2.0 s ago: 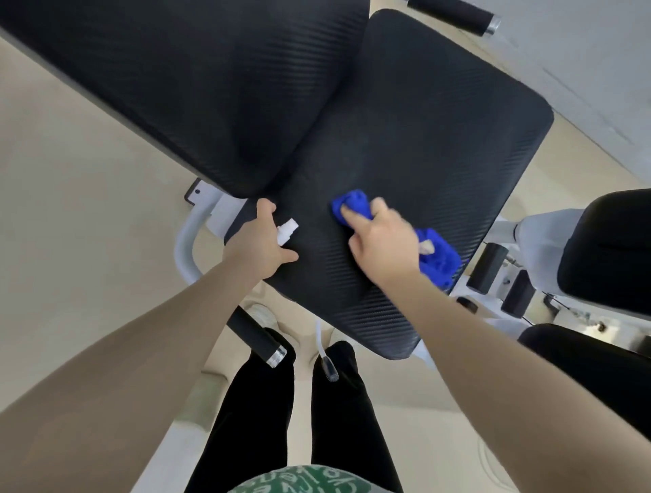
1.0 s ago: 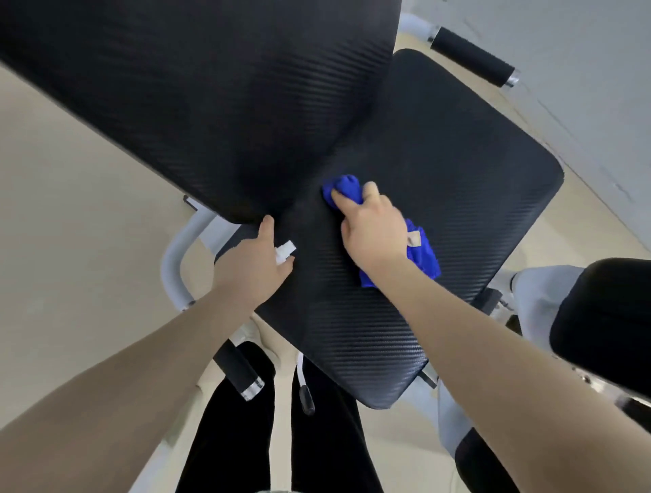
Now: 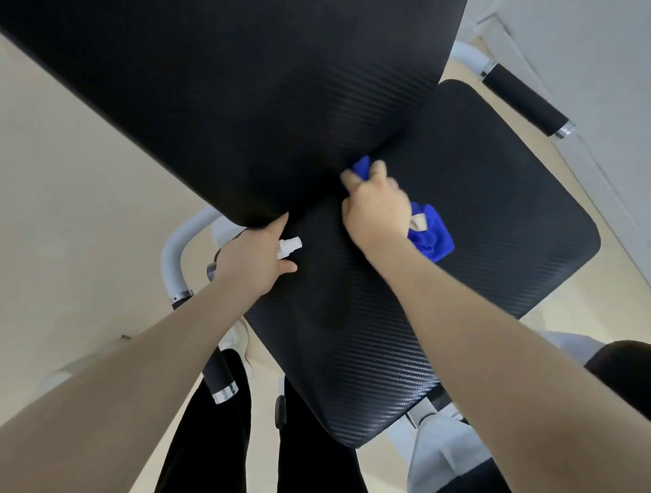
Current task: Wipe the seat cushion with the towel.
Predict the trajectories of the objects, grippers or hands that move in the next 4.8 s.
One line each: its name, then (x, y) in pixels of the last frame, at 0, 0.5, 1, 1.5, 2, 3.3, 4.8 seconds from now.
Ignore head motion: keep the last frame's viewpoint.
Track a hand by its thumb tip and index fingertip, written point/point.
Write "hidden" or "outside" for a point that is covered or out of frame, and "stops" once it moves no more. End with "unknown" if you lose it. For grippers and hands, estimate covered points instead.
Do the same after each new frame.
blue towel: (409, 215) (381, 245) (350, 265) (323, 279) (350, 309) (330, 396) (326, 303)
small clear spray bottle: (262, 256) (247, 264) (209, 260) (186, 276) (201, 281) (242, 312) (215, 269)
left hand: (291, 259)/(282, 201) (270, 266)/(269, 218) (219, 256)/(226, 229) (206, 269)/(221, 248) (209, 277)/(222, 271) (246, 324)/(270, 281) (221, 270)/(225, 256)
right hand: (354, 194)/(346, 171) (317, 226)/(308, 193) (290, 249)/(285, 215) (270, 246)/(270, 218) (305, 279)/(311, 241) (309, 352)/(314, 309) (279, 270)/(272, 234)

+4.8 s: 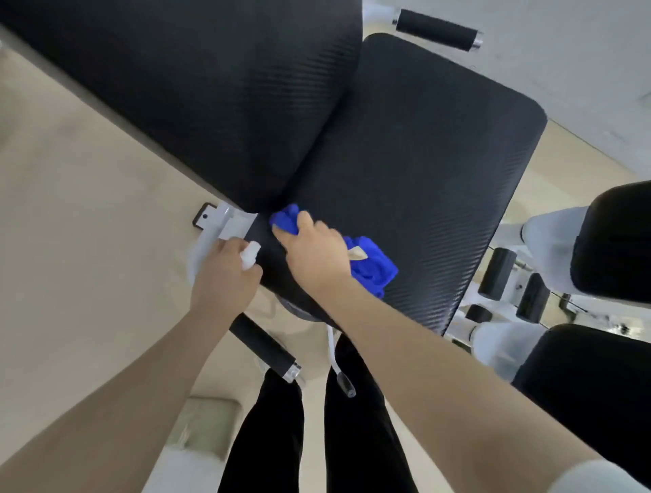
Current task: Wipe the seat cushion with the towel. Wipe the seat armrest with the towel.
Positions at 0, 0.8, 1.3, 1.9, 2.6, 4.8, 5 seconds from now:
blue towel: (348, 254) (360, 201) (330, 238) (468, 169) (482, 127) (423, 32) (472, 42)
small clear spray bottle: (242, 264) (236, 293) (236, 275) (358, 193) (385, 59) (392, 32) (394, 29)
left hand: (248, 262)/(246, 251) (244, 268)/(242, 260) (247, 268)/(246, 262) (366, 163)/(357, 208) outside/(432, 39) (372, 12)/(389, 19) (375, 7)/(394, 24)
right hand: (297, 243)/(278, 216) (328, 182)/(306, 160) (283, 260)/(254, 251) (440, 141)/(428, 118) (465, 92)/(468, 71) (396, 28)/(406, 9) (449, 44)/(454, 26)

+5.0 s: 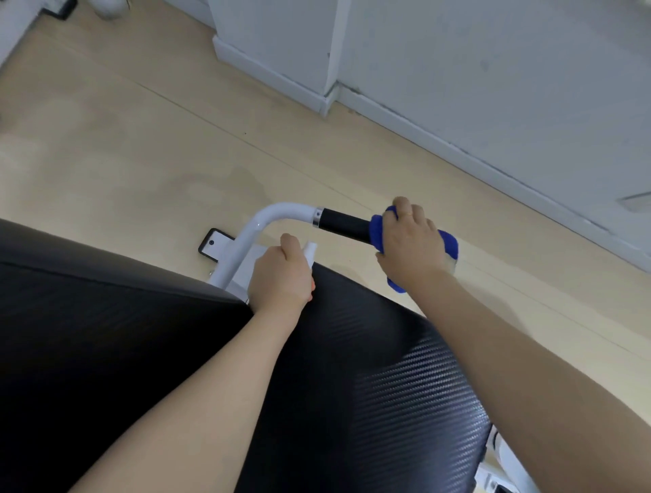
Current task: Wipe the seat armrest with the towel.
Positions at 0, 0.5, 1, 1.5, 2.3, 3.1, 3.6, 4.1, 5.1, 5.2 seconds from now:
blue towel: (412, 244) (413, 248) (379, 244) (357, 227) (417, 246) (438, 257) (381, 232) (423, 251) outside outside
small clear spray bottle: (304, 264) (304, 264) (305, 263) (307, 259) (307, 262) (306, 262) (305, 261) (306, 260) outside outside
left hand: (278, 239)/(304, 259) (278, 232)/(310, 265) (283, 229)/(303, 255) (281, 231)/(305, 260) (281, 230)/(310, 267) (282, 229)/(310, 268) (280, 231)/(309, 266) (279, 227)/(305, 266) outside outside
right hand: (385, 244)/(390, 220) (376, 245)/(393, 220) (346, 221)/(353, 209) (323, 223)/(329, 197) (400, 241)/(404, 231) (436, 250)/(437, 246) (332, 230)/(338, 205) (414, 245)/(414, 236) (343, 485)/(351, 464) outside

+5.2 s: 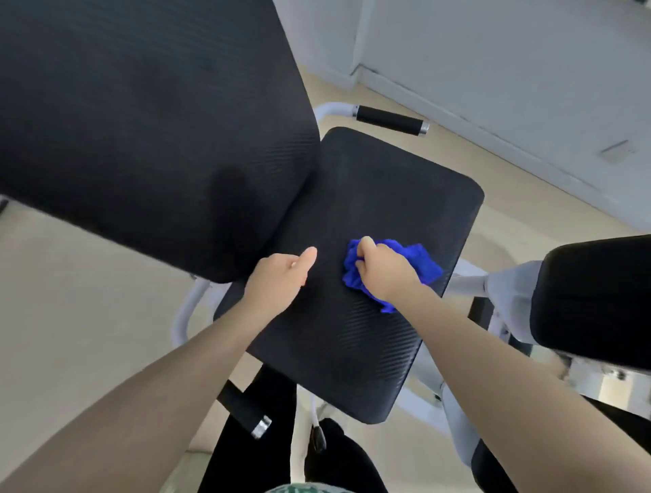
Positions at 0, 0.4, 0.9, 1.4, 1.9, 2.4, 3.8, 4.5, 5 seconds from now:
blue towel: (392, 270) (322, 390) (294, 405) (231, 411) (222, 392) (233, 404) (257, 418) (223, 373) (260, 425)
small clear spray bottle: (252, 332) (200, 441) (184, 441) (170, 441) (160, 446) (162, 433) (198, 424) (179, 451) (186, 473)
left hand: (310, 245)/(300, 284) (220, 409)/(201, 454) (206, 399)/(198, 438) (149, 414)/(181, 439) (136, 417)/(170, 434) (138, 406)/(171, 429) (206, 383)/(200, 383) (172, 400)/(196, 414) (197, 418)/(204, 449)
right hand: (360, 259)/(364, 258) (280, 364)/(307, 364) (285, 384)/(286, 385) (195, 416)/(212, 395) (218, 398)/(229, 377) (231, 400)/(229, 364) (249, 414)/(253, 382) (208, 371)/(210, 341) (262, 437)/(268, 427)

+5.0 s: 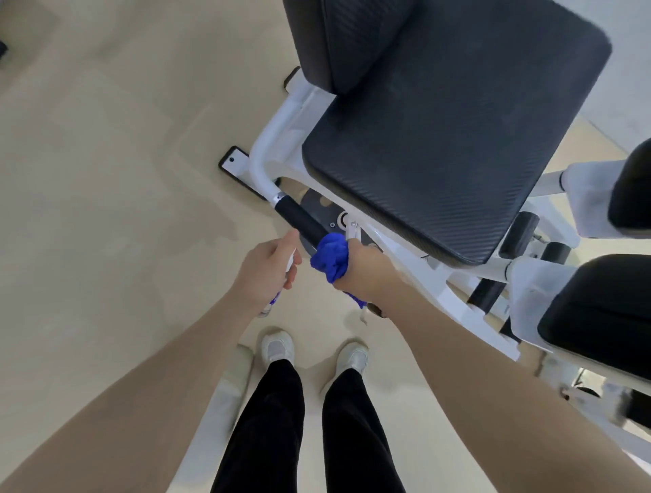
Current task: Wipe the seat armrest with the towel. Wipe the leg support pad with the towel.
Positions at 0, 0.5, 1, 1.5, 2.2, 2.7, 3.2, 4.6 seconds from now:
blue towel: (341, 264) (576, 360) outside outside outside outside (649, 322) outside
small clear spray bottle: (280, 283) (395, 276) (520, 270) outside (630, 242) (607, 229) (594, 231) (600, 240)
black oval leg support pad: (605, 310) (605, 310) (562, 273) (585, 237) (602, 246) outside outside outside
left hand: (293, 231)/(297, 264) (478, 273)/(465, 299) outside/(633, 332) outside outside outside outside outside
right hand: (342, 275)/(349, 267) (560, 328)/(582, 311) outside outside outside (631, 271)/(639, 267) (630, 276)/(639, 265) outside

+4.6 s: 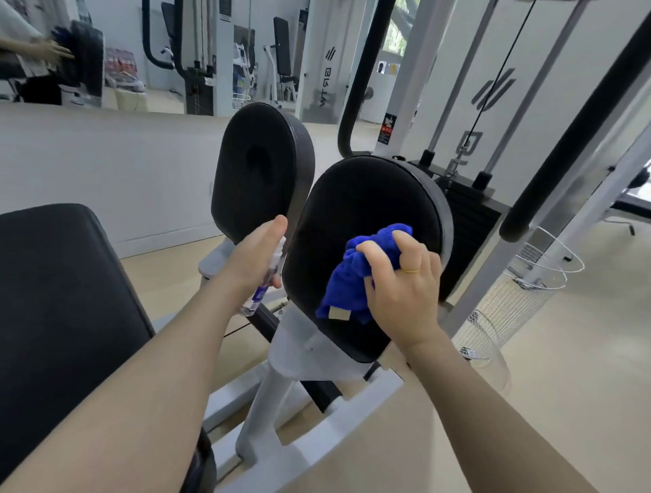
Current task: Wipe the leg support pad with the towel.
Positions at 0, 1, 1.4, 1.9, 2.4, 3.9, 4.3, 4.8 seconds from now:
blue towel: (364, 272) (397, 185) (360, 202) (372, 196) (370, 203) (364, 240) (356, 253) (326, 263)
small clear spray bottle: (262, 280) (221, 291) (225, 284) (225, 284) (226, 282) (224, 286) (222, 292) (223, 286)
black oval leg support pad: (364, 254) (312, 227) (310, 226) (318, 225) stops
left hand: (280, 216)/(291, 223) (245, 208)/(240, 224) (250, 200)/(253, 219) (251, 201)/(255, 219) (248, 209)/(255, 227) (240, 207)/(248, 222) stops
right hand: (377, 258)/(370, 241) (391, 164)/(390, 141) (351, 186)/(345, 164) (364, 181)/(358, 157) (372, 187)/(377, 157) (385, 216)/(392, 201) (385, 227)/(393, 217) (330, 256)/(343, 238)

